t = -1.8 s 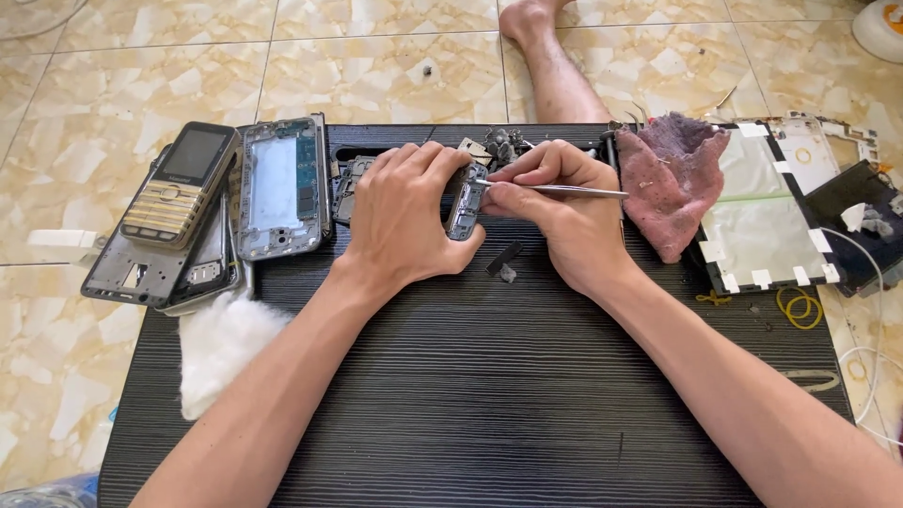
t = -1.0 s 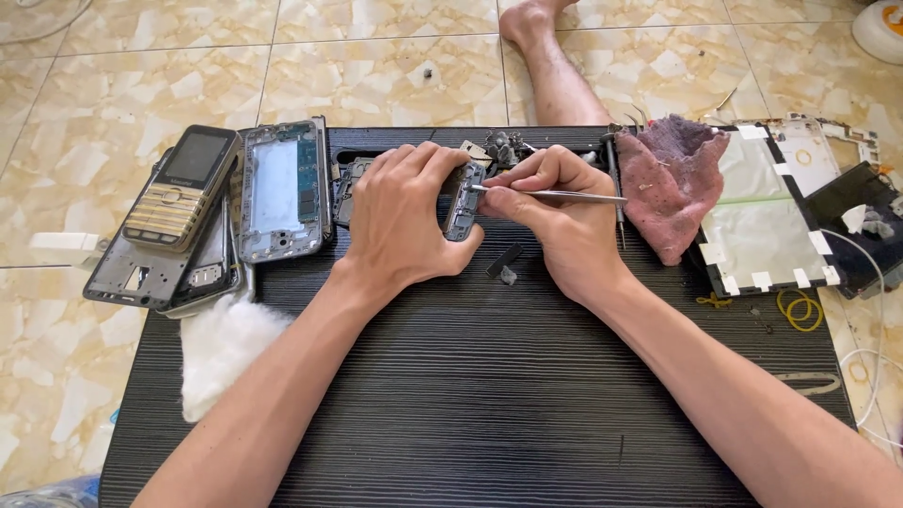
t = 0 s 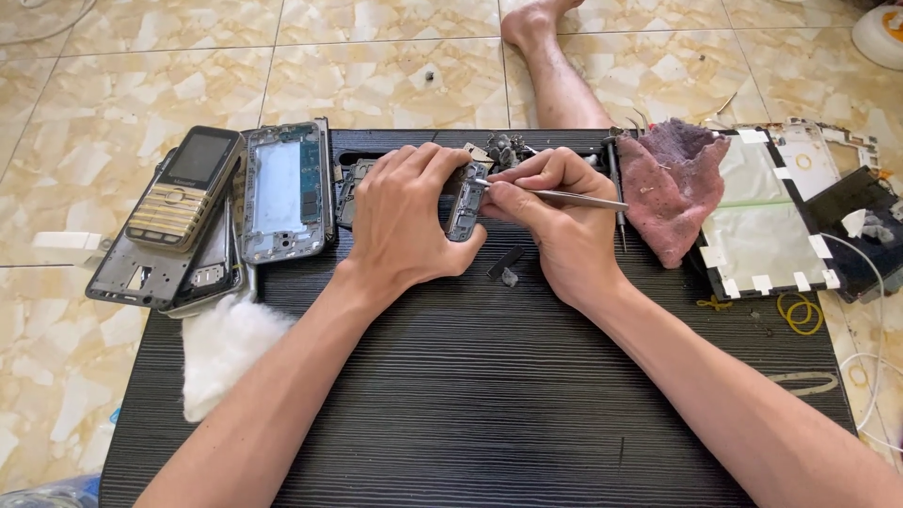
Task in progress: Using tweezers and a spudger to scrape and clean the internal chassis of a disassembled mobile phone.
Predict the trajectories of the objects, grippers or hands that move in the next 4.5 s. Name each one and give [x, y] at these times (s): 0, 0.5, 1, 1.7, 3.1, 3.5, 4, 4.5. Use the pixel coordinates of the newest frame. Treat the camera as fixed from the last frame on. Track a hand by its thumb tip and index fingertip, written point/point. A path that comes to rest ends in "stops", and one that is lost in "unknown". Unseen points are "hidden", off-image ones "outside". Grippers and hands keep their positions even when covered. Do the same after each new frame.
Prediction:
metal tweezers: [556, 195] [555, 204] stops

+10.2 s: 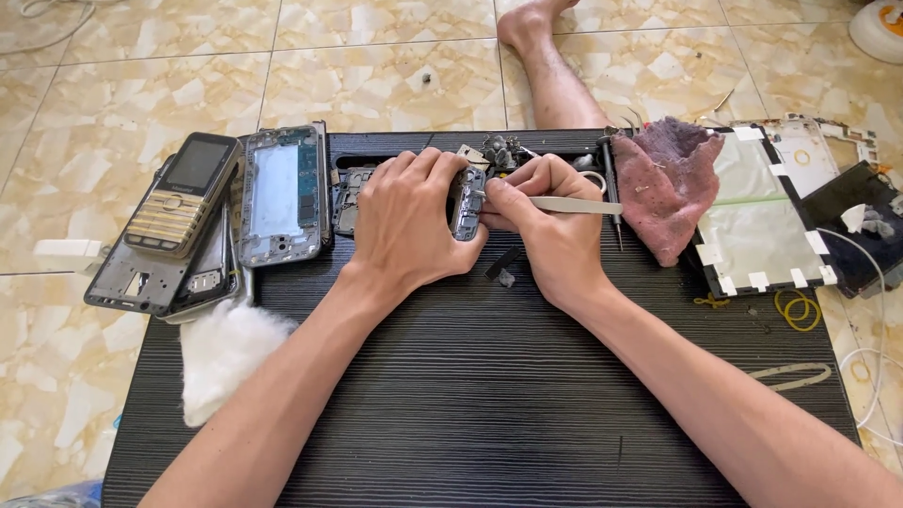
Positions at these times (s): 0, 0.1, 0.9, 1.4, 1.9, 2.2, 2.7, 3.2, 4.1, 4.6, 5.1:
left hand: [479, 220]/[466, 165] [480, 221]/[466, 166] [480, 221]/[465, 167] [481, 222]/[466, 165] [484, 226]/[466, 167] [485, 226]/[467, 167] [484, 223]/[462, 166] [498, 217]/[460, 167] [502, 193]/[460, 173] stops

